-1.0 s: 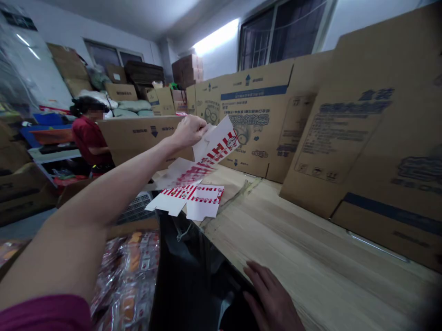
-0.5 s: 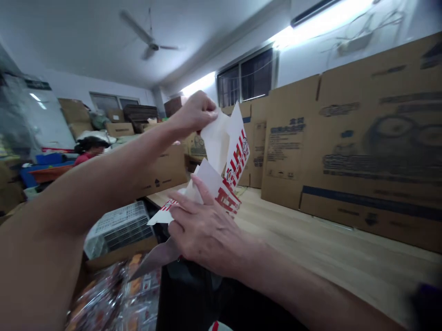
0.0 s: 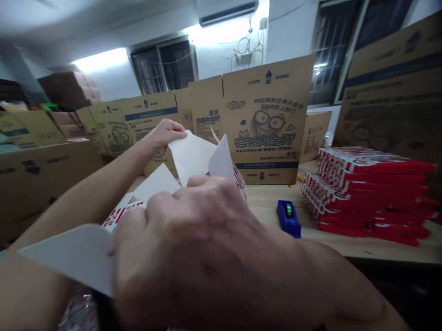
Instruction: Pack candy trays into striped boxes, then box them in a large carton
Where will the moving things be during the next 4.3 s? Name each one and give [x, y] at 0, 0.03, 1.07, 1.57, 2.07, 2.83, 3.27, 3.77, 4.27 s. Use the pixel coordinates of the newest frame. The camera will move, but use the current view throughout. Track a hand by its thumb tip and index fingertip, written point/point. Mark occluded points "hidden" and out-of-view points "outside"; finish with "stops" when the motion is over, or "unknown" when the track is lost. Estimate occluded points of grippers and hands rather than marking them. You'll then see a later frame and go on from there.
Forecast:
red-and-white striped box: [190, 182] [194, 181] [226, 217] [232, 218] [234, 218] [229, 218] [228, 217] [229, 222] [231, 224]
left hand: [190, 136]/[187, 140] [194, 138]/[192, 142] [191, 170]/[196, 171] [224, 206]/[216, 189] [218, 207]/[219, 198] [218, 209]/[219, 199] [218, 207]/[219, 198] [213, 204]/[211, 198] [192, 202]/[192, 207]
right hand: [162, 197]/[180, 220] [161, 205]/[180, 223] [217, 206]/[220, 209] [228, 209]/[229, 206] [268, 197]/[273, 188] [240, 210]/[249, 188] [233, 177]/[230, 181] [229, 210]/[228, 197] [228, 208]/[229, 197]

